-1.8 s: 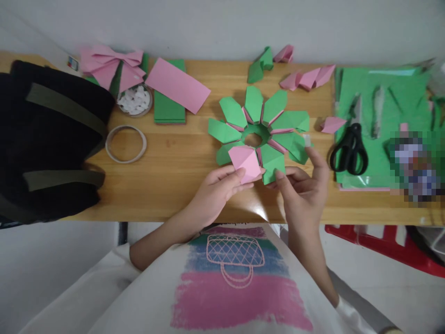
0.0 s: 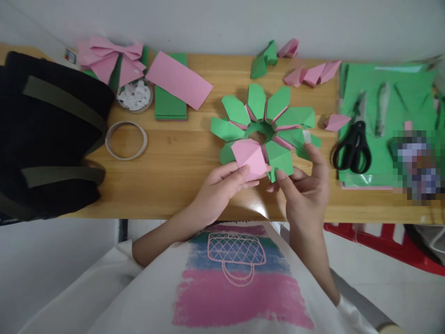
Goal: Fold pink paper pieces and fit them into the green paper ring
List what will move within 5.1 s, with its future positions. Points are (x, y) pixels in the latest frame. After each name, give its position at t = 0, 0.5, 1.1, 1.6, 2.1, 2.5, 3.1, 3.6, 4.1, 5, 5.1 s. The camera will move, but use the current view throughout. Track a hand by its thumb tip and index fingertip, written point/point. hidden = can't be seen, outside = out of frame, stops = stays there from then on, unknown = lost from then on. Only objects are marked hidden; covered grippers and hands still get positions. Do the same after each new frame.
folded pink paper piece: (250, 159) (251, 160) (252, 159) (188, 155) (186, 151) stops
small white tape strip: (307, 137) (286, 170) (299, 156) (292, 152) (300, 152) (301, 153) (302, 152) (302, 151) (309, 148) (285, 173) (277, 177)
left hand: (258, 165)/(266, 170) (256, 165)/(263, 167) (259, 166)/(264, 166) (190, 164)/(183, 172) (255, 177)/(259, 183) (272, 176)/(269, 179) (277, 175)/(275, 180) stops
right hand: (275, 173)/(303, 146) (291, 175)/(291, 176) (281, 186)/(306, 163) (279, 179)/(295, 161) (281, 175)/(299, 160) (280, 177)/(299, 160) (280, 176)/(300, 158) (281, 176)/(300, 158) (277, 171)/(305, 156) (289, 185)/(287, 179) (286, 188)/(282, 183)

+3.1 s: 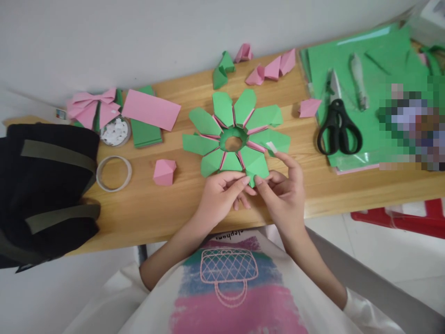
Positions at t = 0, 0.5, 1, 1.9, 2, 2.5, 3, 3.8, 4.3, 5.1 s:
small white tape strip: (272, 148) (271, 147) (277, 142) (261, 173) (255, 178) (257, 176) (270, 152) (287, 153) (279, 154) (272, 155)
left hand: (253, 177)/(255, 181) (253, 178)/(254, 183) (253, 180)/(255, 185) (250, 177)/(254, 182) (251, 177)/(255, 182) (251, 178)/(256, 180) (255, 185)/(258, 181) (250, 176)/(250, 186) (251, 180)/(253, 187) (248, 180)/(250, 184)
right hand: (255, 178)/(273, 154) (255, 177)/(273, 154) (251, 173)/(277, 151) (268, 184)/(265, 178) (266, 188)/(261, 183) (265, 189)/(263, 181) (261, 178)/(271, 158) (257, 190)/(287, 157) (253, 192)/(281, 159) (252, 192)/(273, 160)

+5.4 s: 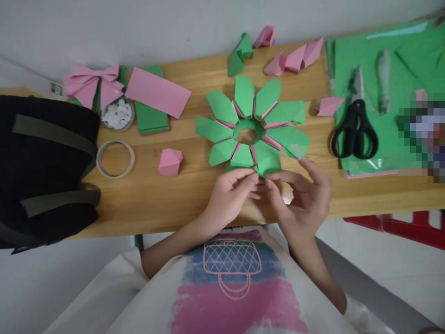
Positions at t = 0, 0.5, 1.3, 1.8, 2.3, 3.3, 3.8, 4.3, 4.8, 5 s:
small white tape strip: (296, 151) (292, 152) (290, 152) (287, 153) (286, 154) (288, 150) (292, 142) (293, 145) stops
left hand: (263, 175)/(267, 178) (265, 173)/(265, 176) (261, 163)/(261, 179) (266, 161)/(258, 177) (262, 169)/(261, 174) (265, 170)/(266, 173) (262, 174)/(268, 172) (263, 169)/(269, 174) stops
right hand: (268, 186)/(301, 158) (266, 185)/(296, 159) (265, 186)/(293, 159) (264, 186)/(291, 160) (264, 185)/(290, 158) (267, 182)/(293, 154) (265, 177)/(295, 148) (266, 177)/(294, 151) (267, 176)/(295, 155) (267, 175)/(295, 155)

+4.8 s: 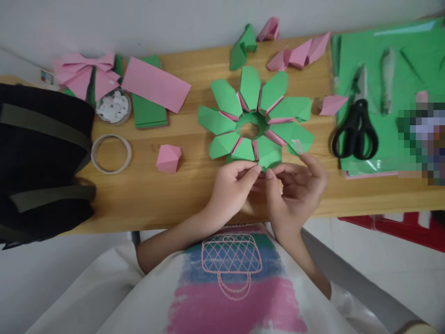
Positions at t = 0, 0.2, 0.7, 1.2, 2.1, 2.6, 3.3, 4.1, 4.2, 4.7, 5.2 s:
green and pink paper ring: (252, 125) (252, 125) (251, 123) (252, 123) (253, 123) (254, 122) (265, 141) (254, 137) (253, 138) (251, 135) (253, 133)
small white tape strip: (297, 147) (296, 146) (290, 147) (263, 171) (264, 170) (265, 171) (270, 190) (253, 184) (250, 183) (239, 179) (239, 176)
left hand: (263, 167)/(266, 171) (263, 167)/(264, 170) (266, 168)/(266, 170) (265, 170)/(265, 169) (268, 170)/(266, 168) (270, 167)/(265, 169) (273, 185)/(271, 191) (246, 178)/(244, 191) (242, 177)/(241, 193) (237, 175)/(236, 183) (231, 181)/(239, 179)
right hand: (267, 174)/(297, 154) (267, 174)/(297, 154) (266, 173)/(290, 152) (268, 176)/(266, 176) (272, 180)/(269, 173) (271, 180)/(266, 174) (281, 185)/(286, 213) (244, 182)/(246, 196) (241, 182)/(244, 197) (239, 186)/(241, 195) (239, 187)/(240, 191)

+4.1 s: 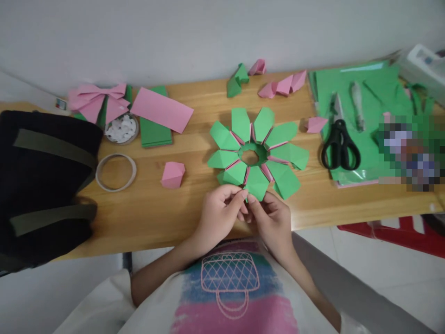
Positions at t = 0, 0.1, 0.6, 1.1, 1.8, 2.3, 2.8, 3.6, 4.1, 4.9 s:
small white tape strip: (254, 196) (252, 196) (242, 192) (241, 189) (243, 188) (242, 188) (240, 187) (202, 151) (113, 125) hidden
left hand: (247, 191)/(246, 204) (244, 190)/(244, 206) (239, 189)/(238, 197) (235, 195)/(242, 193) (239, 194)/(243, 193) (237, 196)/(243, 193) (242, 202)/(240, 197) (192, 156)/(200, 156) (108, 131)/(114, 131) (132, 139)/(124, 142)

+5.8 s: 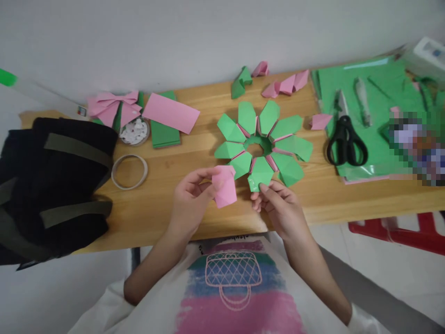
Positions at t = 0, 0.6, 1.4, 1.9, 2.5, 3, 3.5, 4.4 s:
folded pink paper piece: (224, 186) (232, 179) (234, 181) (235, 181) (237, 179) stops
left hand: (225, 182)/(218, 174) (232, 182)/(230, 180) (236, 185)/(232, 181) (236, 183)/(234, 181) (240, 181)/(235, 177) (242, 187)/(250, 178) (242, 198)/(244, 184) (242, 193)/(242, 182)

